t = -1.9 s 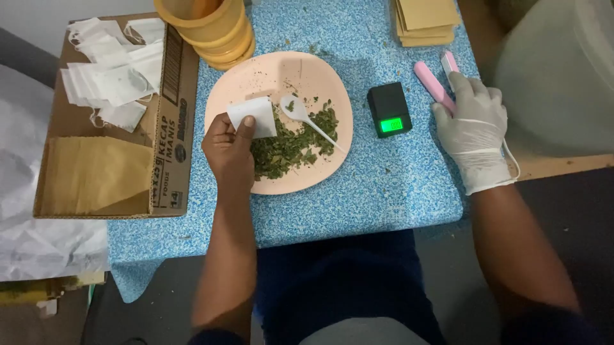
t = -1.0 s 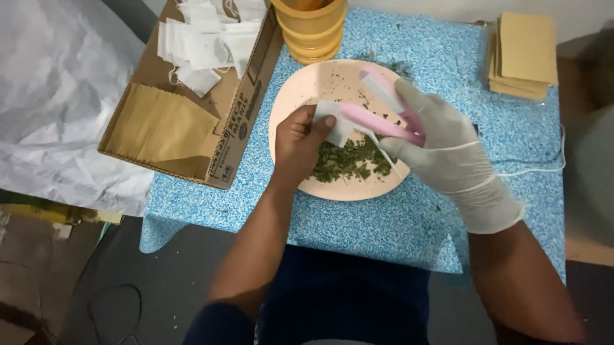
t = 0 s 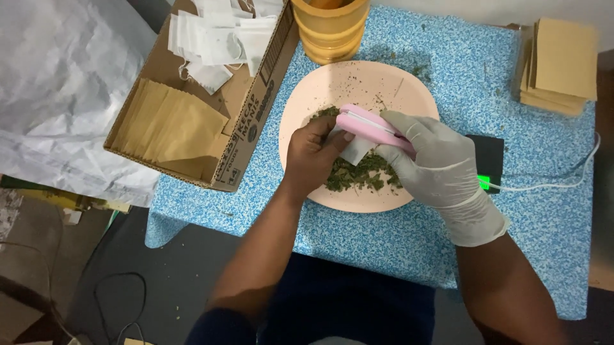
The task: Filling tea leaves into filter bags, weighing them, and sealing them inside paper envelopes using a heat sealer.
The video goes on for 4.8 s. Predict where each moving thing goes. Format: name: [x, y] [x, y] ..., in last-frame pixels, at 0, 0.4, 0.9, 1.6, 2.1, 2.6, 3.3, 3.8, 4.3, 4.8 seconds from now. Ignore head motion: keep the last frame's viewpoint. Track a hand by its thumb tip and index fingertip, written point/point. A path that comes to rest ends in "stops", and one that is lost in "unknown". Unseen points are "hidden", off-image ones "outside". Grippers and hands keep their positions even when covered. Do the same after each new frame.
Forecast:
white filter tea bag: [355, 147] [356, 145] [352, 135] [348, 142] [347, 143] stops
left hand: [351, 128]/[352, 129] [350, 127]/[351, 127] [345, 132]/[343, 113] [337, 133]/[344, 122] stops
right hand: [380, 143]/[389, 114] [381, 142]/[390, 114] [385, 142]/[396, 116] [376, 146]/[385, 123] stops

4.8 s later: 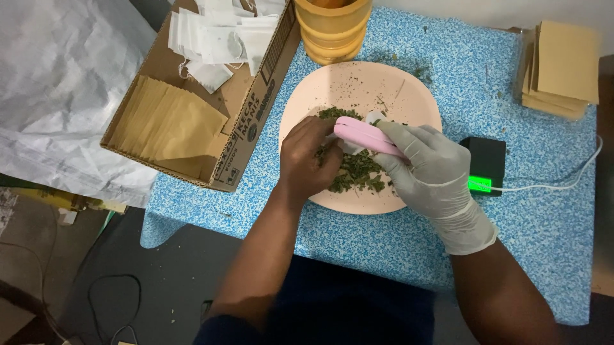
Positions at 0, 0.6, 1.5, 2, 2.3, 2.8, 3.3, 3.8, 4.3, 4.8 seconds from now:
pink heat sealer: [377, 140] [377, 140] [570, 157] [549, 178] [548, 181] [549, 195] stops
white filter tea bag: [350, 147] [350, 147] [347, 126] [350, 126] [344, 124] [310, 174] [310, 183] [313, 201] stops
brown paper envelope: [569, 60] [569, 60] [569, 60] [569, 60] [569, 60] [569, 60] [558, 65] [559, 68] [590, 65] [450, 86]
left hand: [334, 137]/[345, 125] [338, 132]/[346, 126] [338, 129]/[340, 134] [342, 129]/[344, 136] [329, 129]/[338, 126] [301, 183]/[303, 185] [304, 194]/[294, 215] [308, 207]/[290, 222] [306, 206]/[292, 177] [365, 125]/[354, 84]
right hand: [374, 149]/[383, 124] [373, 148]/[382, 123] [560, 175]/[575, 164] [539, 187]/[561, 183] [525, 186]/[562, 176] [588, 133]/[612, 110] [557, 101]/[554, 85] [556, 93]/[551, 87] outside [506, 99]/[523, 77]

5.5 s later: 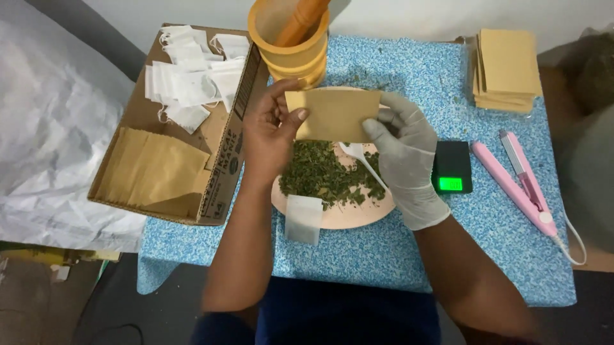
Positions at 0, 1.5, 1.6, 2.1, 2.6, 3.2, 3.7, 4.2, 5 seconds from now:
brown paper envelope: [333, 115] [335, 131] [335, 130] [332, 129] [331, 130] [337, 131] [337, 131] [340, 133] [340, 128]
left hand: [300, 107]/[292, 82] [337, 149]/[340, 104] [333, 148]/[339, 103] [332, 153]/[332, 101] [331, 157]/[334, 101] [337, 149]/[340, 104] [337, 150]/[334, 100] [336, 150]/[337, 98] [338, 140]/[317, 89]
right hand: [361, 118]/[377, 90] [349, 135]/[359, 129] [350, 136]/[360, 128] [358, 132]/[354, 122] [347, 139]/[345, 119] [347, 144]/[344, 132] [345, 146]/[337, 136] [345, 139]/[339, 134] [350, 137]/[343, 124]

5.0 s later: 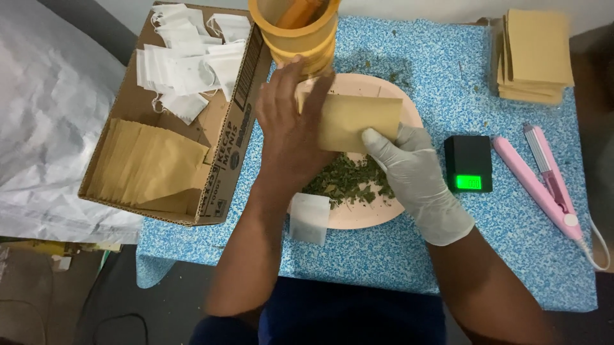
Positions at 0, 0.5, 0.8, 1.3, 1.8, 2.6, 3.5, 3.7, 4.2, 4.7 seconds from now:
white filter tea bag: [310, 218] [310, 218] [310, 218] [310, 218] [307, 219] [394, 122] [398, 124] [395, 125] stops
brown paper envelope: [351, 123] [348, 130] [343, 127] [305, 105] [311, 108] [324, 114] [339, 126] [340, 129] [339, 134] [338, 134]
left hand: [348, 135]/[328, 79] [356, 140]/[348, 98] [344, 141]/[342, 95] [320, 124]/[293, 78] [333, 126]/[301, 80] [335, 133]/[315, 84] [346, 153]/[342, 96] [343, 160]/[344, 97] [339, 170]/[347, 97] [341, 171]/[345, 99]
right hand: [364, 133]/[355, 118] [352, 145]/[344, 120] [356, 139]/[345, 114] [338, 184]/[325, 168] [308, 211]/[302, 189] [410, 115]/[410, 113] [419, 118]/[405, 105] [416, 116]/[401, 106] [417, 113]/[403, 98] [414, 114]/[403, 99]

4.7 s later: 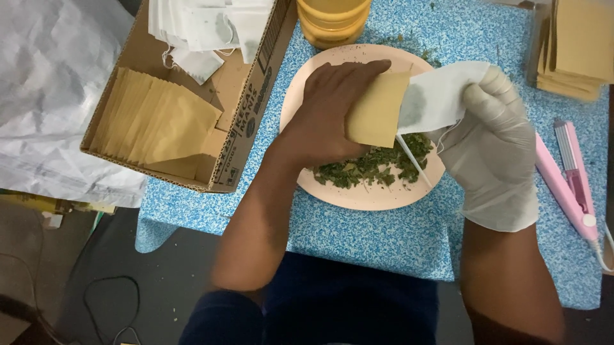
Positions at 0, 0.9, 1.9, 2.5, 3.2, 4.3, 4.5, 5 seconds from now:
white filter tea bag: [438, 98] [432, 105] [422, 110] [417, 111] [409, 114] [405, 124] [405, 125] [399, 139]
brown paper envelope: [371, 107] [369, 105] [372, 108] [376, 111] [374, 110] [375, 116] [375, 117] [375, 133]
left hand: [368, 148]/[386, 69] [361, 140]/[376, 66] [359, 139]/[379, 69] [366, 140]/[382, 74] [365, 139]/[380, 71] [359, 155]/[390, 82] [364, 156]/[392, 82] [365, 166]/[402, 101]
right hand: [469, 91]/[456, 73] [427, 111]/[454, 78] [417, 112]/[444, 65] [411, 114]/[434, 72] [418, 112]/[435, 75] [420, 110]/[408, 110] [415, 114]/[411, 112] [409, 121]/[406, 127]

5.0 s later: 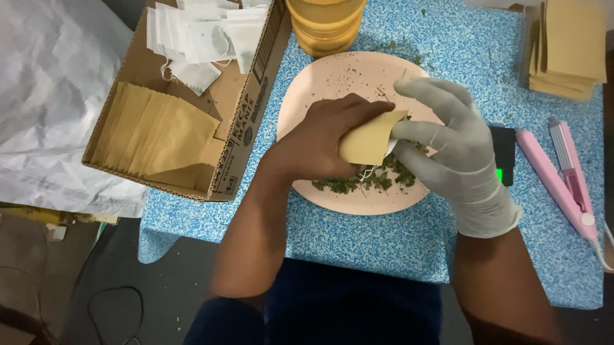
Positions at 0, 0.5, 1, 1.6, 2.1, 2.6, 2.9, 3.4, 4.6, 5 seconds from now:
brown paper envelope: [367, 139] [369, 149] [372, 159] [384, 115] [385, 115] [380, 121] [379, 115] [378, 112] [375, 124] [376, 117]
left hand: [359, 171]/[393, 107] [373, 180]/[400, 120] [364, 184]/[407, 129] [335, 113]/[362, 88] [329, 110]/[368, 87] [329, 113]/[367, 91] [329, 111]/[364, 85] [327, 111]/[364, 85] [345, 123]/[376, 99] [337, 116]/[372, 98]
right hand: [401, 127]/[396, 133] [386, 150]/[398, 148] [388, 156]/[390, 157] [422, 118]/[408, 118] [400, 125]/[401, 115] [404, 128]/[402, 131] [391, 127]/[402, 123] [407, 129]/[403, 120] [391, 129]/[393, 130] [391, 129]/[397, 123]

